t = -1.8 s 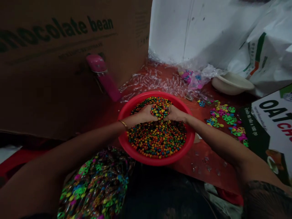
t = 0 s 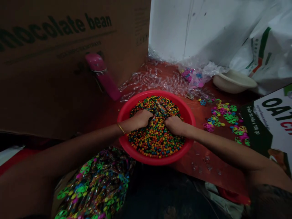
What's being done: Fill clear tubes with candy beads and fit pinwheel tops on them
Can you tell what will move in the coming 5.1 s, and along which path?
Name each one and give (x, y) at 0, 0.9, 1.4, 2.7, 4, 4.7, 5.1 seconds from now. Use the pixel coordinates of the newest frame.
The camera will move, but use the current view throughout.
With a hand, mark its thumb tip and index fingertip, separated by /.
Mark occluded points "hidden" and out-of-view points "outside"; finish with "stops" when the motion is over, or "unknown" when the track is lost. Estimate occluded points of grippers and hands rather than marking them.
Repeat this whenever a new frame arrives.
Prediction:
bunch of clear tubes: (159, 113) (159, 113) (167, 112) hidden hidden hidden hidden
green pinwheel top with yellow cap: hidden hidden hidden hidden hidden (222, 115) (182, 111)
left hand: (147, 119)/(151, 121) (150, 122)/(151, 123) (166, 119)/(164, 112) (175, 128)/(171, 129) (176, 130)/(170, 126) (161, 121)/(169, 122) (166, 122)/(171, 128)
right hand: (170, 125)/(169, 127) (168, 123)/(166, 122) (174, 118)/(172, 112) (206, 125)/(208, 124) (212, 123)/(211, 115) (224, 116)/(221, 117) (177, 121)/(171, 115)

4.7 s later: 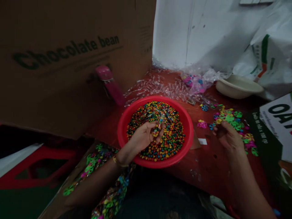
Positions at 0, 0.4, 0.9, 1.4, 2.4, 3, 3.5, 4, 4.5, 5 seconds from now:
clear tube with candy beads: (158, 126) (160, 130) (160, 135) (163, 127) (158, 138) hidden hidden hidden hidden hidden
green pinwheel top with yellow cap: (220, 122) (175, 116) (177, 123) (177, 119) (169, 123) hidden hidden hidden hidden hidden
clear tube with candy beads: hidden hidden hidden hidden hidden hidden (141, 116) (144, 120) (164, 127) (159, 134)
green pinwheel top with pink cap: hidden hidden hidden hidden hidden hidden (233, 124) (229, 131) (201, 116) (177, 119)
left hand: (156, 125)/(164, 126) (160, 126)/(165, 132) (162, 130)/(166, 135) (161, 130)/(164, 128) (165, 142)/(162, 141) unknown
right hand: (222, 122)/(220, 124) (169, 125)/(165, 120) (169, 133)/(166, 132) (168, 125)/(167, 128) (164, 133)/(170, 139) (226, 122)/(219, 118) (225, 126)/(229, 130) (229, 127)/(227, 130) (191, 122)/(188, 120) (171, 126)/(168, 125)

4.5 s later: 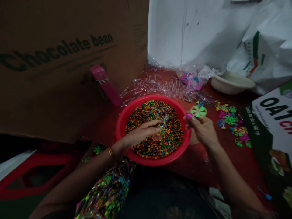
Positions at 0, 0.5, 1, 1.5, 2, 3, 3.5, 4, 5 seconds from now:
clear tube with candy beads: (163, 125) (159, 132) (153, 128) (158, 123) (160, 126) (156, 124) hidden hidden hidden
green pinwheel top with pink cap: (198, 112) (176, 116) (181, 118) (173, 114) (174, 118) (168, 109) hidden hidden hidden
left hand: (160, 129)/(165, 124) (158, 130)/(165, 133) (149, 132)/(151, 134) (157, 128)/(162, 124) (160, 129)/(163, 123) (160, 125)/(159, 122) unknown
right hand: (189, 118)/(186, 117) (170, 124)/(167, 123) (174, 123)/(173, 124) (166, 120)/(164, 119) (166, 125)/(165, 125) (164, 115)/(169, 123) (195, 114)/(192, 118) (222, 129)/(226, 132) (176, 120)/(174, 121)

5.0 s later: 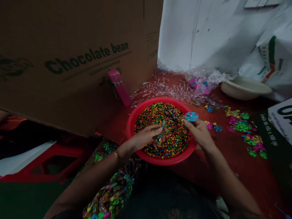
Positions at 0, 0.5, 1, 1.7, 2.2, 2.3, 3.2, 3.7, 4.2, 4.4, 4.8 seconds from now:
clear tube with candy beads: (161, 133) (167, 136) (171, 130) (169, 131) (98, 152) (98, 156) hidden hidden hidden hidden hidden
blue pinwheel top with yellow cap: (191, 117) (181, 123) (180, 120) (179, 120) (101, 138) (100, 144) hidden hidden hidden hidden hidden
clear tube with candy beads: hidden hidden hidden hidden hidden hidden (169, 117) (175, 119) (161, 112) (165, 113) (166, 123)
blue pinwheel top with yellow cap: (218, 128) (218, 128) (218, 128) (218, 128) (218, 128) (218, 128) (223, 134) (221, 132) (225, 134) (222, 130) hidden
left hand: (162, 126)/(166, 127) (168, 136)/(173, 136) (170, 133)/(170, 130) (172, 137)/(170, 135) (104, 153)/(102, 154) (102, 157)/(100, 158) (170, 120)/(167, 125) (178, 120)/(172, 123) (167, 118)/(165, 114) (169, 117)/(168, 112) (167, 124)/(171, 120)
right hand: (183, 121)/(182, 123) (174, 131)/(170, 130) (174, 123)/(177, 132) (173, 124)/(178, 133) unknown

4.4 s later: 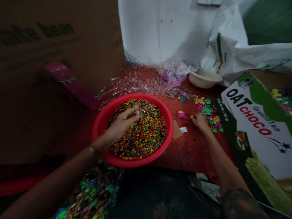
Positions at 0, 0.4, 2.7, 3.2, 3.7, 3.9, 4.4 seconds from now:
clear tube with candy beads: (137, 113) (140, 123) hidden hidden hidden hidden hidden
blue pinwheel top with yellow cap: (193, 118) hidden (142, 124) hidden hidden hidden hidden
green pinwheel top with pink cap: hidden hidden hidden (203, 117) (196, 124) (201, 124) (202, 125)
left hand: (141, 116)/(140, 110) (140, 123)/(145, 118) unknown
right hand: (193, 118)/(194, 118) (197, 120)/(197, 121) (142, 131)/(149, 128) (204, 120)/(204, 118) (202, 125)/(197, 122) (201, 126)/(199, 125) (200, 128)/(199, 129)

